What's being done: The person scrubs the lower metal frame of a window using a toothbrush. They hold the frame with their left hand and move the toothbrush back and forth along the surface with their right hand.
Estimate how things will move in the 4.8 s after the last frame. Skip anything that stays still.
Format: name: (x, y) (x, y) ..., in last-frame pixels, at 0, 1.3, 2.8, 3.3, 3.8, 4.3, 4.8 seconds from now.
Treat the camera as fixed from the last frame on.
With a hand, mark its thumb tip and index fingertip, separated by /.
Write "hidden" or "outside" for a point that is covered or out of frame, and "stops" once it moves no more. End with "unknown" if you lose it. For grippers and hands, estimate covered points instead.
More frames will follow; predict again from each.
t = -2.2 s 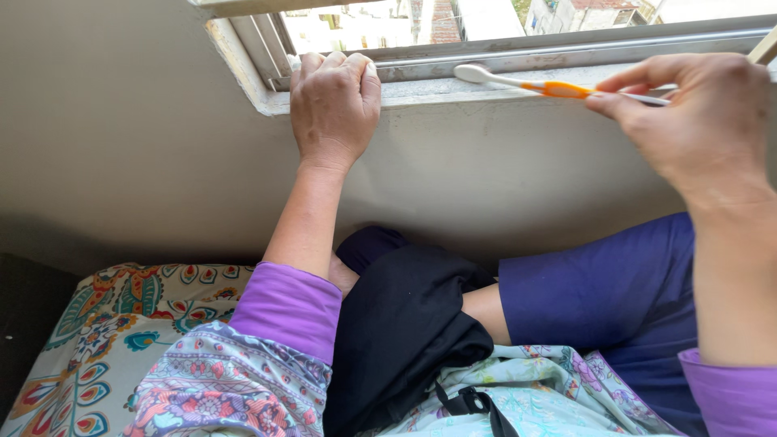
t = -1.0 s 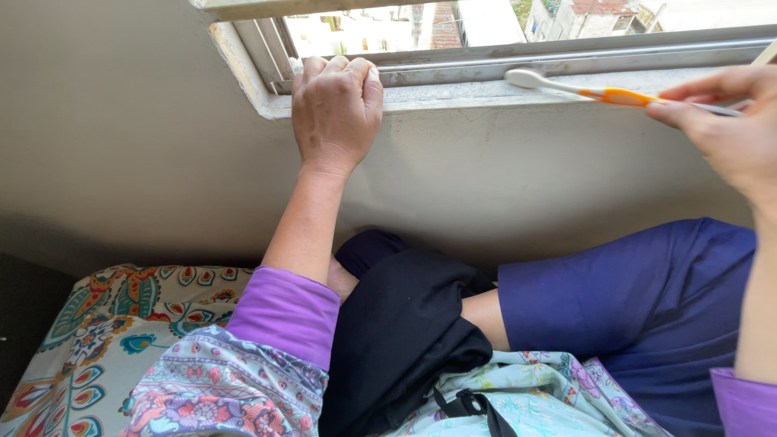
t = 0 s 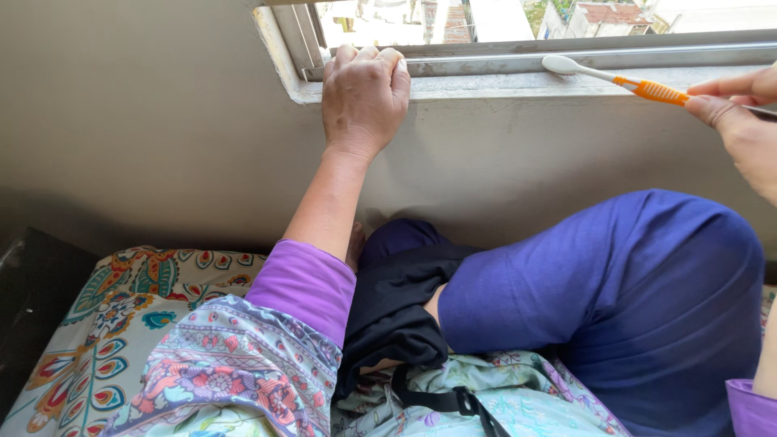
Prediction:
orange and white toothbrush: (651, 90) (608, 95) (622, 103) (647, 98) (627, 87) (591, 73) (623, 103)
left hand: (400, 60)/(396, 70) (405, 63)/(402, 66) (403, 65)/(398, 74) (397, 64)/(391, 72) (437, 57)/(415, 60) (442, 62)/(418, 62) (441, 66)/(418, 70)
right hand: (687, 94)/(686, 91) (629, 120)/(620, 93) (654, 136)/(640, 104) (670, 124)/(665, 88) (652, 118)/(647, 81) (612, 97)/(612, 68) (637, 140)/(640, 109)

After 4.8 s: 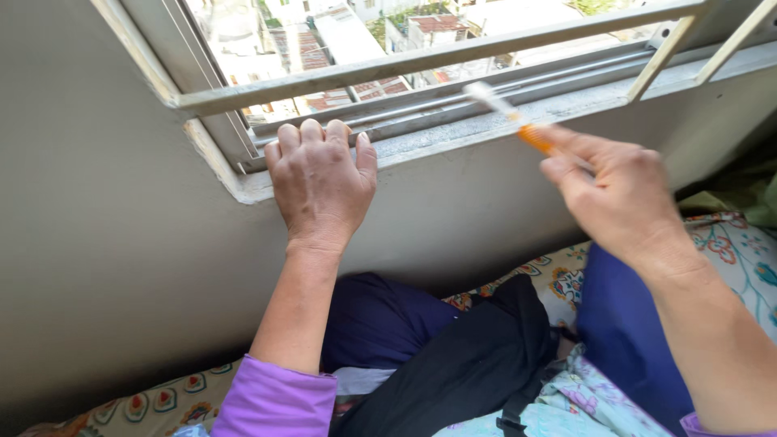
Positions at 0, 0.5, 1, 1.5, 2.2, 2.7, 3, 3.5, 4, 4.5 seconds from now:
orange and white toothbrush: (533, 137) (504, 143) (546, 133) (526, 142) (537, 146) (511, 159) (513, 167) (582, 123) (538, 120) (491, 125)
left hand: (364, 138)/(341, 144) (352, 147)/(334, 150) (348, 148)/(334, 153) (340, 148)/(329, 154) (339, 149)/(330, 153) (339, 148)/(329, 150) (337, 150)/(329, 153) (334, 149)/(324, 152) stops
right hand: (555, 168)/(547, 138) (530, 171)/(518, 138) (571, 163)/(557, 127) (545, 168)/(532, 134) (556, 172)/(545, 135) (540, 183)/(520, 150) (550, 184)/(529, 163) (615, 123)/(616, 110) (567, 119)/(571, 108) (521, 125)/(525, 114)

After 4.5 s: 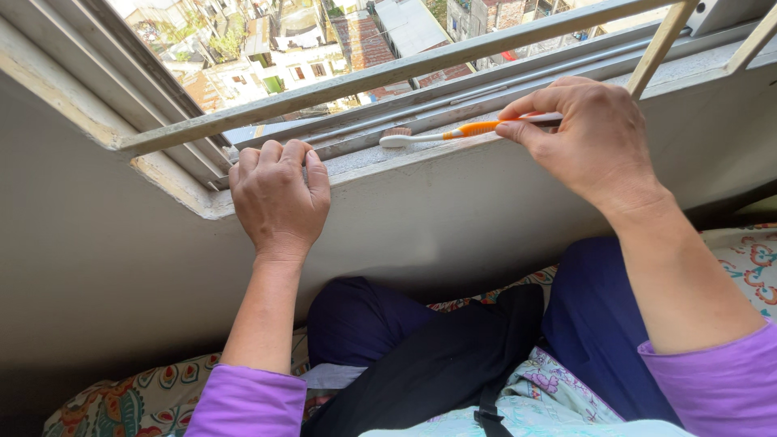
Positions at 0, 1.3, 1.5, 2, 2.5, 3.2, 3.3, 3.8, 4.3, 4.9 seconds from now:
orange and white toothbrush: (475, 127) (461, 130) (525, 121) (452, 126) (537, 114) (519, 117) (544, 117) (495, 119) (446, 127) (545, 121)
right hand: (505, 128)/(512, 115) (493, 132)/(500, 118) (558, 120)/(568, 106) (485, 126)/(490, 115) (570, 116)/(582, 101) (542, 113)/(553, 98) (573, 117)/(587, 103) (524, 121)/(532, 105) (473, 126)/(482, 112) (573, 120)/(593, 105)

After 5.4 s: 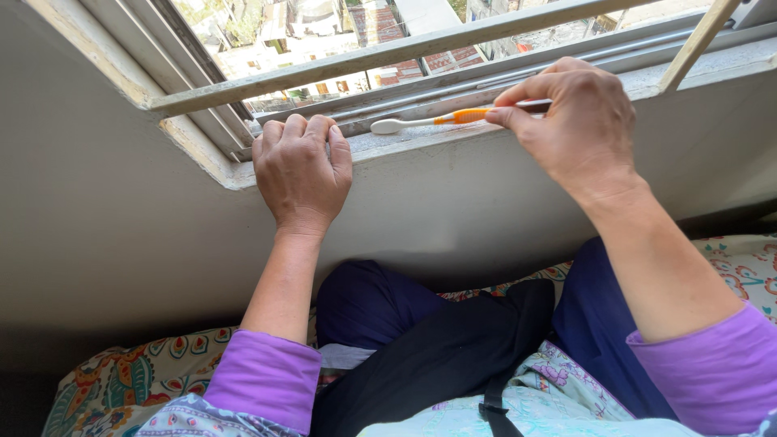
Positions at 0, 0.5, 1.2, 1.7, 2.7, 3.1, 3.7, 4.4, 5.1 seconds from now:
orange and white toothbrush: (466, 115) (532, 116) (516, 112) (462, 113) (576, 102) (497, 110) (580, 109) (511, 117) (493, 117)
right hand: (493, 115)/(506, 100) (553, 114)/(573, 102) (541, 112)/(561, 99) (482, 112)/(497, 97) (604, 98)/(624, 83) (528, 111)/(541, 97) (612, 113)/(633, 97) (537, 118)/(553, 102) (519, 122)/(534, 106)

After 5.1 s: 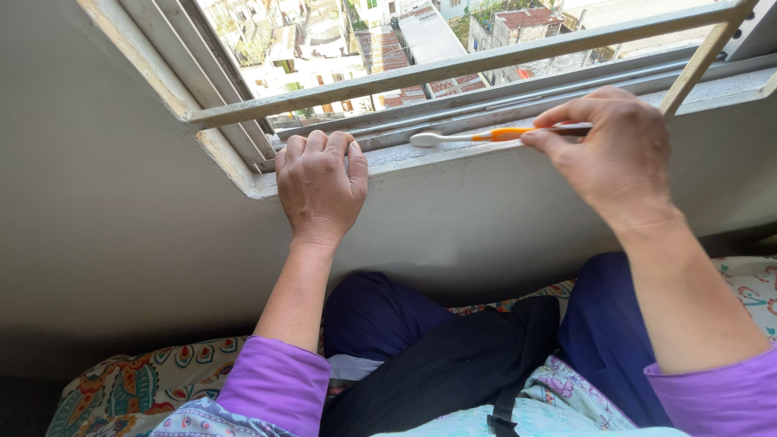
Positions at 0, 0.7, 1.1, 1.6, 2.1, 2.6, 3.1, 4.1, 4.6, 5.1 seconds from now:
orange and white toothbrush: (504, 135) (587, 131) (487, 140) (587, 130) (548, 132) (559, 134) (553, 135) (557, 135) (480, 133) (593, 126)
right hand: (529, 139)/(544, 125) (620, 136)/(635, 121) (513, 141)/(520, 130) (624, 143)/(641, 129) (577, 136)/(591, 121) (593, 133)/(600, 122) (587, 137)/(599, 125) (593, 136)/(601, 128) (515, 132)/(518, 117) (633, 132)/(642, 115)

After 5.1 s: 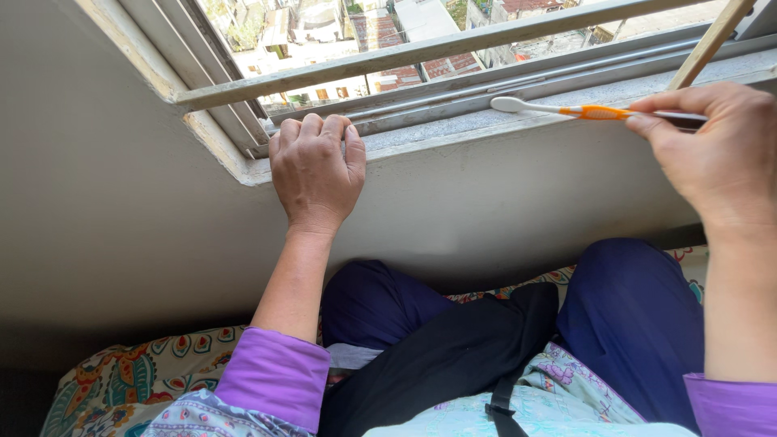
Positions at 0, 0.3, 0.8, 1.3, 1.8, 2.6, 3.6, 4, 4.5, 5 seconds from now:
orange and white toothbrush: (596, 112) (509, 121) (501, 117) (627, 112) (605, 113) (493, 117) (586, 116) (461, 128) (540, 116) (637, 114)
right hand: (637, 118)/(647, 100) (542, 120)/(546, 103) (538, 117)/(540, 101) (659, 113)/(667, 101) (641, 119)/(651, 99) (525, 115)/(530, 95) (624, 121)/(638, 100) (497, 132)/(499, 116) (576, 118)/(587, 100) (668, 120)/(677, 103)

